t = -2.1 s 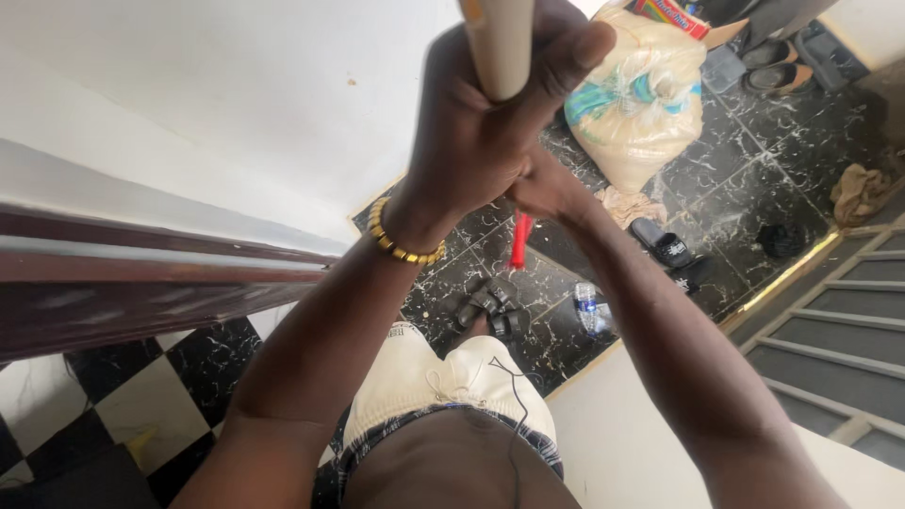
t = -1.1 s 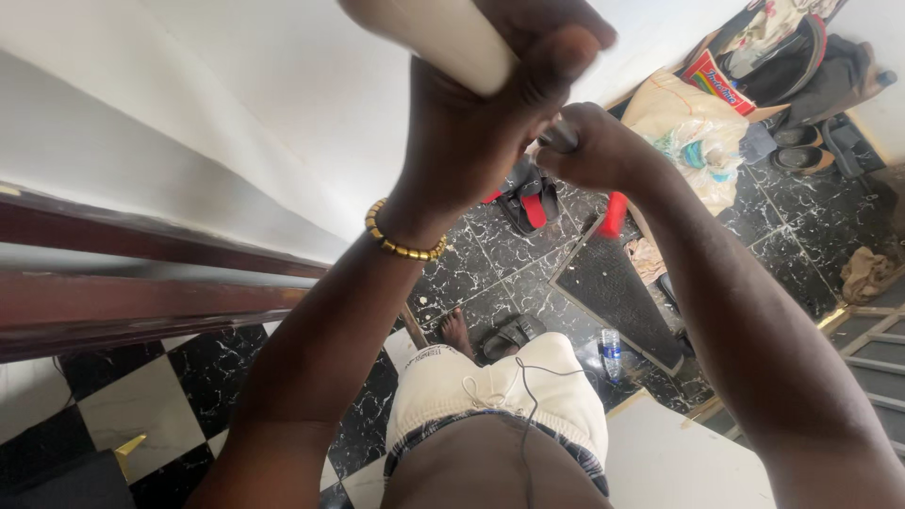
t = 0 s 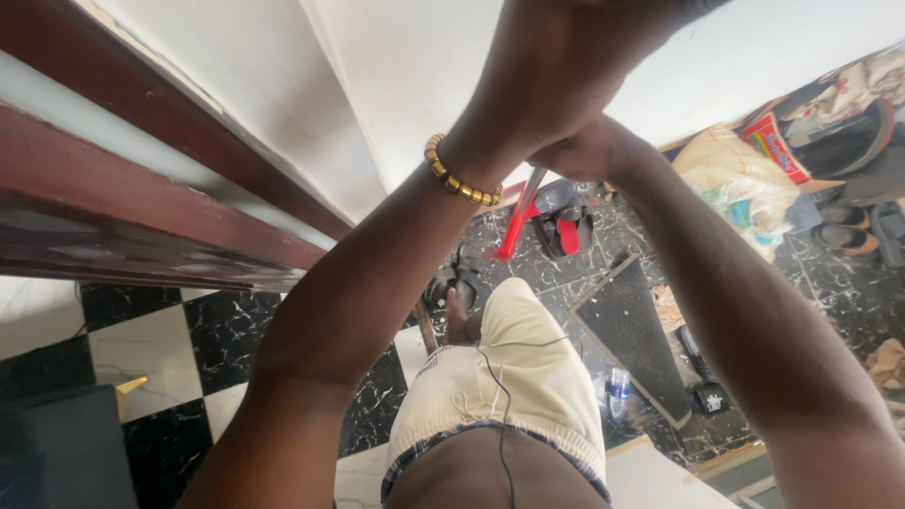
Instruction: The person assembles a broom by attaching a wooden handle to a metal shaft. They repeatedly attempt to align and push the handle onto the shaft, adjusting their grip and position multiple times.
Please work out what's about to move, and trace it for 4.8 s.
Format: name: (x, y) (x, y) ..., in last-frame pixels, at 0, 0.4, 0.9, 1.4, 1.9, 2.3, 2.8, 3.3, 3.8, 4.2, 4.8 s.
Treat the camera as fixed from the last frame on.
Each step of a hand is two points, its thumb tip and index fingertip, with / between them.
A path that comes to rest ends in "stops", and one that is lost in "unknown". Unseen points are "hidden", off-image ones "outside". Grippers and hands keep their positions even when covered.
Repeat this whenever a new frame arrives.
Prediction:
broom with metal shaft, beige handle and red head: (537, 181) (549, 167) (549, 168) (550, 178) (541, 176) (542, 177) (555, 191) (553, 196) (558, 190) (568, 192) (626, 215)
left hand: (699, 33)/(691, 29) (717, 18)/(708, 16) (750, 9)/(737, 8) (770, 19)/(756, 17) (792, 22)/(773, 19) (783, 15)/(766, 13) (854, 49)/(828, 41) (875, 63)/(851, 52) (882, 52)/(857, 41) outside/(897, 77) outside
right hand: (513, 149)/(503, 137) (527, 136)/(518, 129) (532, 138)/(523, 130) (534, 144)/(526, 138) (534, 147)/(528, 129) (532, 143)/(523, 135) (543, 151)/(534, 142) (549, 162)/(540, 144) (551, 160)/(540, 144) (565, 164)/(551, 148) (610, 172)/(597, 154)

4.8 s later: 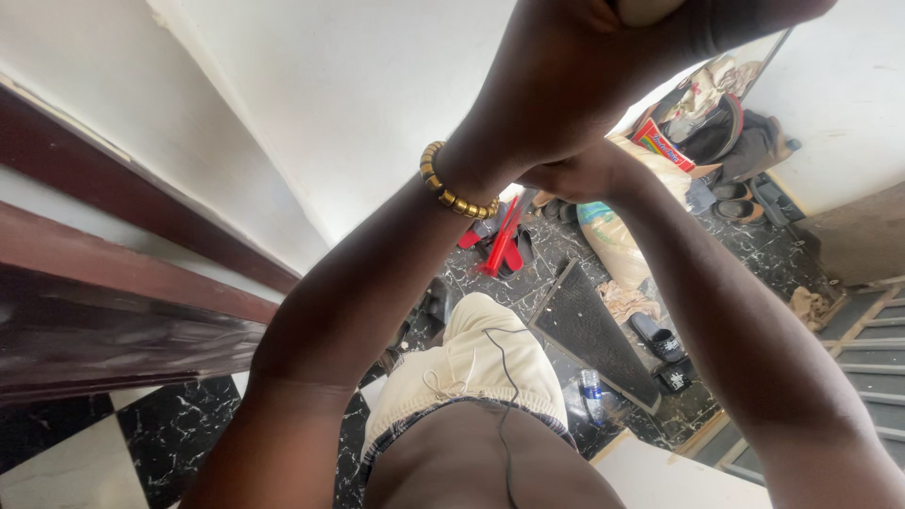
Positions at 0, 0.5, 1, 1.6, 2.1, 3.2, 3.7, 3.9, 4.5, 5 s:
broom with metal shaft, beige handle and red head: (522, 202) (509, 203) (520, 189) (540, 210) (561, 206) (708, 225) (701, 181) (701, 179) (758, 248) (731, 250)
left hand: (749, 78)/(730, 78) (701, 67)/(687, 68) (746, 77)/(728, 77) (730, 63)/(710, 62) (684, 165)/(667, 148) (634, 240)/(623, 233) (646, 214)/(629, 213) (645, 213)/(630, 216) (647, 226)/(627, 155) outside
right hand: (509, 175)/(496, 162) (490, 178)/(478, 166) (500, 163)/(488, 156) (508, 178)/(511, 181) (519, 216)/(512, 189) (889, 157)/(848, 157) (840, 92)/(831, 80) (840, 83)/(826, 78) (792, 182)/(801, 121) outside

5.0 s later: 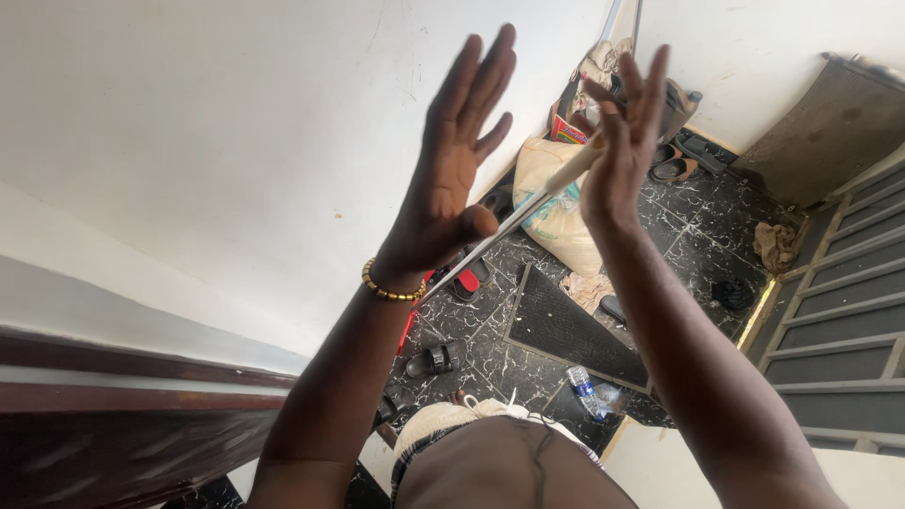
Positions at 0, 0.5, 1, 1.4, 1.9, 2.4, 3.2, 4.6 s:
broom with metal shaft, beige handle and red head: (512, 222) (501, 228) (461, 204) (519, 277) (496, 309) (486, 268) (576, 283) (582, 285)
left hand: (456, 216)/(433, 61) (232, 178)/(191, 97) (503, 232)/(473, 106) (430, 277)/(391, 183) (513, 343)/(518, 270) (495, 277)/(491, 266) (563, 283)/(560, 290) (570, 302)/(558, 297)
right hand: (612, 104)/(664, 54) (575, 114)/(580, 64) (465, 145)/(450, 98) (581, 222)/(574, 225) (505, 312)/(498, 245) (503, 217)/(486, 210) (702, 224)/(672, 227) (655, 230)/(636, 228)

